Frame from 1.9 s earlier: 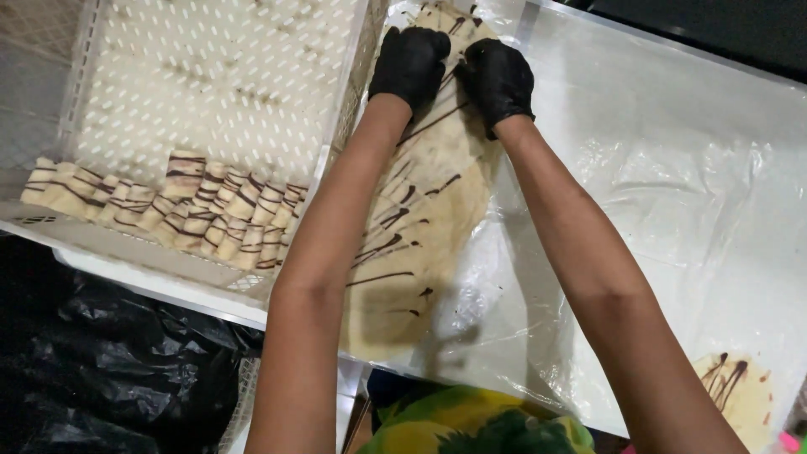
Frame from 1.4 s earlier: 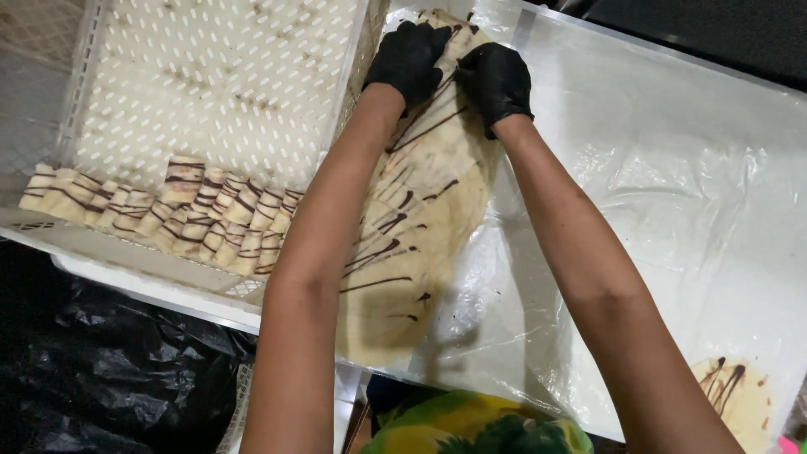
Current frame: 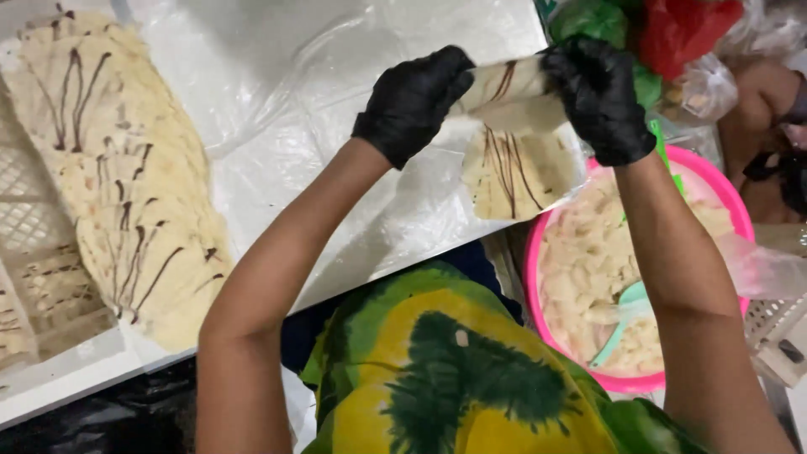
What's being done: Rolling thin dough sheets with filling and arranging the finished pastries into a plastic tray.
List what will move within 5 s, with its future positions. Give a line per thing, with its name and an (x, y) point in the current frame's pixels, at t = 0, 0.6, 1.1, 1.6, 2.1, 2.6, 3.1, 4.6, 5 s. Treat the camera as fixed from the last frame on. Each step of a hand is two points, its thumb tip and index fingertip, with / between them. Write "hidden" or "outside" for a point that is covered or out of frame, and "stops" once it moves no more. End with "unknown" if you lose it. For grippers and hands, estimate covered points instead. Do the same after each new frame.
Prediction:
chocolate-striped dough sheet: (508, 91) (506, 129) (506, 129) (506, 129) (506, 129) (506, 129) (506, 129) hidden hidden
chocolate-striped dough sheet: (76, 98) (76, 98) (76, 98) (86, 90) (69, 98) (264, 187) (513, 59) (497, 88) (497, 88)
chocolate-striped dough sheet: hidden hidden hidden hidden hidden (59, 68) (59, 68) (59, 68) (57, 51)
left hand: (470, 85)/(462, 71) (426, 219)/(418, 197) (79, 75)/(64, 42) (95, 65)/(74, 33) (50, 89)/(54, 71) (224, 160)/(220, 149) (488, 74)/(498, 62) (89, 37)/(79, 12) (81, 38)/(69, 0)
right hand: (554, 90)/(558, 60) (529, 163)/(511, 150) (94, 52)/(87, 39) (85, 50)/(90, 40) (100, 77)/(100, 68) (314, 151)/(310, 129) (553, 63)/(551, 52) (82, 28)/(93, 26) (72, 33)/(80, 30)

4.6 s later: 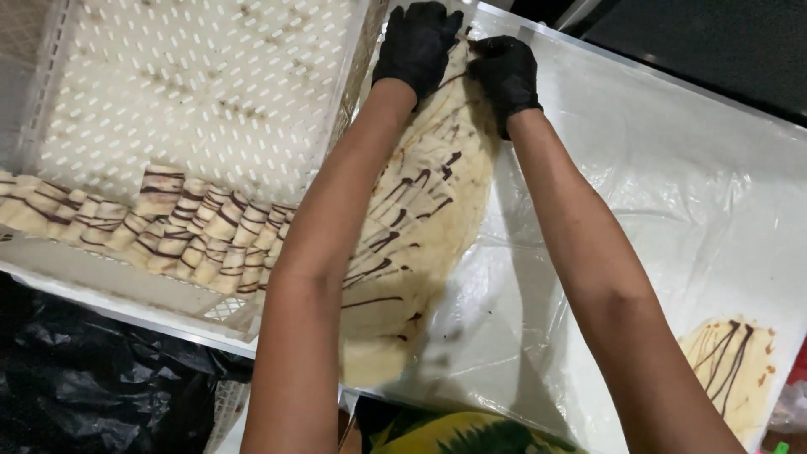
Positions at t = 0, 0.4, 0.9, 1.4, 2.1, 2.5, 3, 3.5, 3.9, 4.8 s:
chocolate-striped dough sheet: (451, 81) (450, 72) (442, 105) (546, 259) (708, 385) (689, 400) (744, 357) (720, 323) stops
left hand: (443, 44)/(457, 22) (440, 42)/(462, 11) (411, 81)/(411, 69) (525, 234)/(529, 218) (725, 371)/(721, 363) (755, 422)/(753, 414) outside (685, 401)/(702, 378) (598, 408)/(619, 408) (358, 272)/(365, 235)
right hand: (463, 50)/(468, 51) (458, 53)/(463, 53) (469, 113)/(461, 96) (523, 267)/(563, 227) (787, 397)/(774, 396) (730, 419)/(726, 405) outside (772, 432)/(767, 410) (769, 385)/(745, 356) (393, 290)/(397, 263)

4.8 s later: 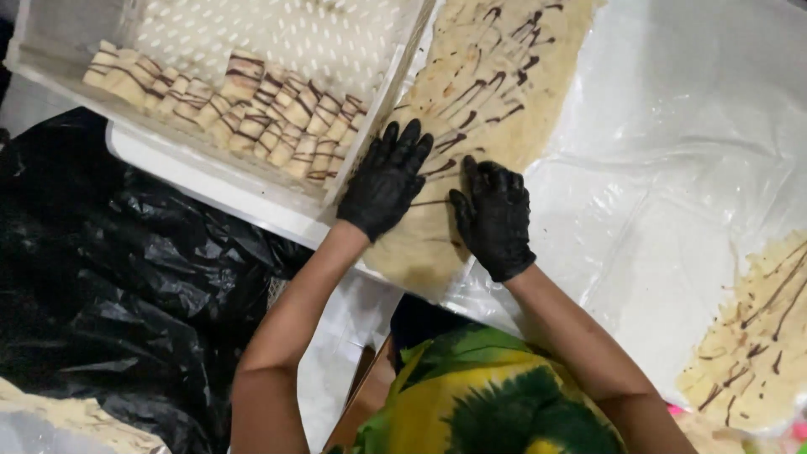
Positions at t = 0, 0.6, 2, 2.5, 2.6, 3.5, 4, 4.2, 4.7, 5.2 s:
chocolate-striped dough sheet: (439, 158) (430, 167) (754, 348) outside outside (801, 259) stops
left hand: (419, 178)/(431, 139) (426, 147)/(461, 126) (750, 332)/(773, 305) outside outside (751, 316)/(731, 298) (493, 228)/(502, 200) (427, 177)/(430, 150) (426, 128)/(453, 100) (454, 129)/(454, 92)
right hand: (457, 190)/(465, 162) (447, 163)/(449, 164) (799, 379)/(802, 364) outside outside outside (557, 259)/(557, 248) (463, 171)/(475, 138) (462, 141)/(477, 125) (448, 151)/(457, 141)

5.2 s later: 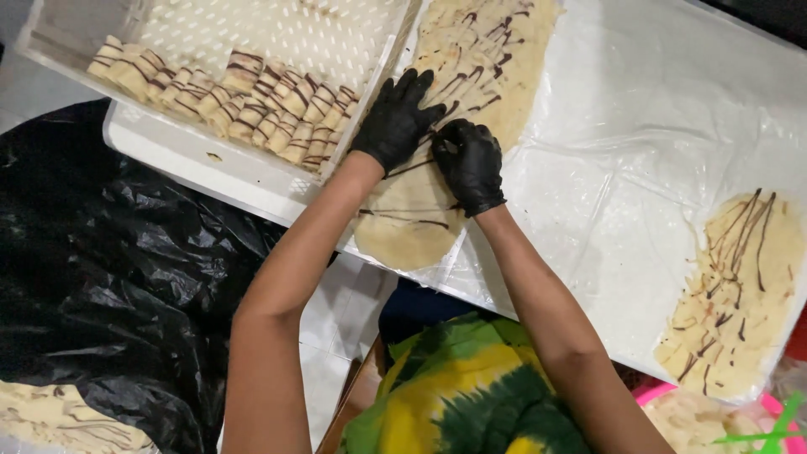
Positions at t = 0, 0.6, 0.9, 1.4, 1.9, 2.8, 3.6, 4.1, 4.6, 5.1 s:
chocolate-striped dough sheet: (421, 158) (444, 222) (602, 304) outside outside (782, 212) stops
chocolate-striped dough sheet: hidden (436, 146) (436, 146) (436, 146) (436, 146) (436, 146) (436, 146) (436, 146) (439, 149) (449, 215)
left hand: (441, 120)/(440, 87) (427, 212)/(427, 198) (598, 275)/(596, 247) outside outside (735, 275)/(728, 270) (639, 331)/(652, 308) (450, 112)/(456, 72) (452, 107)/(465, 65) (430, 210)/(433, 190)
right hand: (436, 140)/(444, 131) (464, 224)/(463, 210) (637, 304)/(638, 291) outside outside (750, 287)/(774, 271) (723, 291)/(729, 282) (470, 119)/(484, 101) (463, 117)/(466, 112) (478, 222)/(471, 206)

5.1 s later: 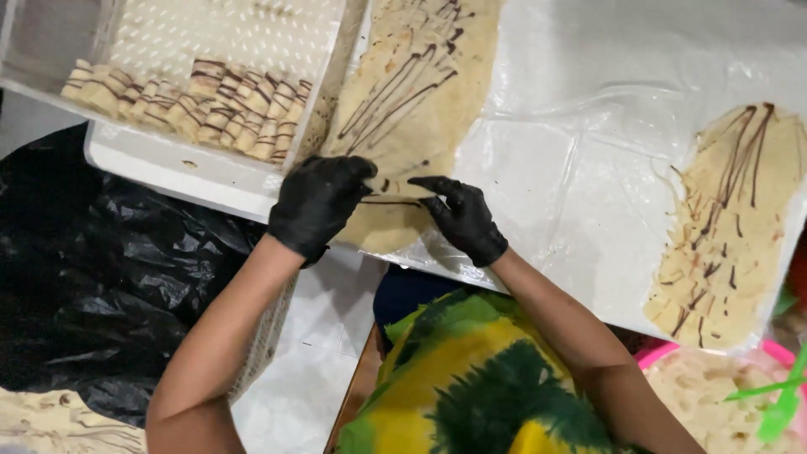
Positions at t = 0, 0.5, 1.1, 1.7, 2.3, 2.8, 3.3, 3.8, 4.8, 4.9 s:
chocolate-striped dough sheet: (396, 192) (665, 214) (754, 133) stops
chocolate-striped dough sheet: (397, 101) (397, 101) (397, 101) (397, 101) (397, 101) (397, 101) (397, 101) (397, 101) (401, 115) (404, 122)
left hand: (372, 187)/(373, 168) (682, 173)/(668, 162) (700, 192)/(717, 168) (399, 83)/(406, 41) (439, 66)/(445, 30) (726, 101)/(724, 87) (742, 88)/(732, 80) (626, 64)/(641, 33) (408, 80)/(398, 99) (399, 106)/(386, 107)
right hand: (425, 196)/(416, 180) (731, 201)/(735, 189) (774, 198)/(782, 179) (459, 101)/(464, 76) (516, 74)/(528, 50) outside outside (716, 83)/(731, 67) (427, 112)/(430, 86) (424, 129)/(429, 112)

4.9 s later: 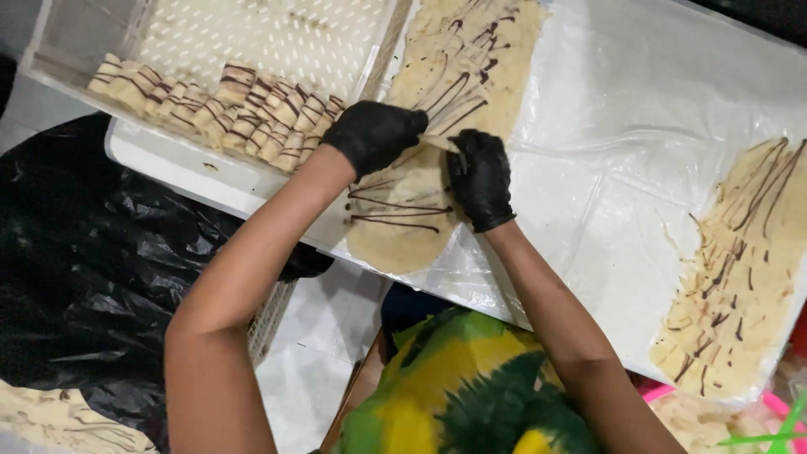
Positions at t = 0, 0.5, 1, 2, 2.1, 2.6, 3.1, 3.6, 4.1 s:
chocolate-striped dough sheet: (429, 146) (569, 265) (800, 177) (777, 169) stops
chocolate-striped dough sheet: (451, 98) (451, 98) (451, 98) (451, 98) (451, 98) (451, 98) (424, 126) (465, 183) (806, 180)
left hand: (428, 133)/(412, 130) (591, 209)/(599, 187) (784, 170)/(802, 175) (440, 82)/(447, 63) (438, 81)/(449, 51) (432, 74)/(441, 40) (433, 81)/(431, 82) (458, 160)/(456, 144) outside
right hand: (447, 154)/(453, 136) (636, 251)/(643, 233) outside (477, 85)/(475, 80) (468, 87)/(473, 67) (466, 88)/(473, 79) (448, 103)/(454, 83) (490, 199)/(501, 181) outside

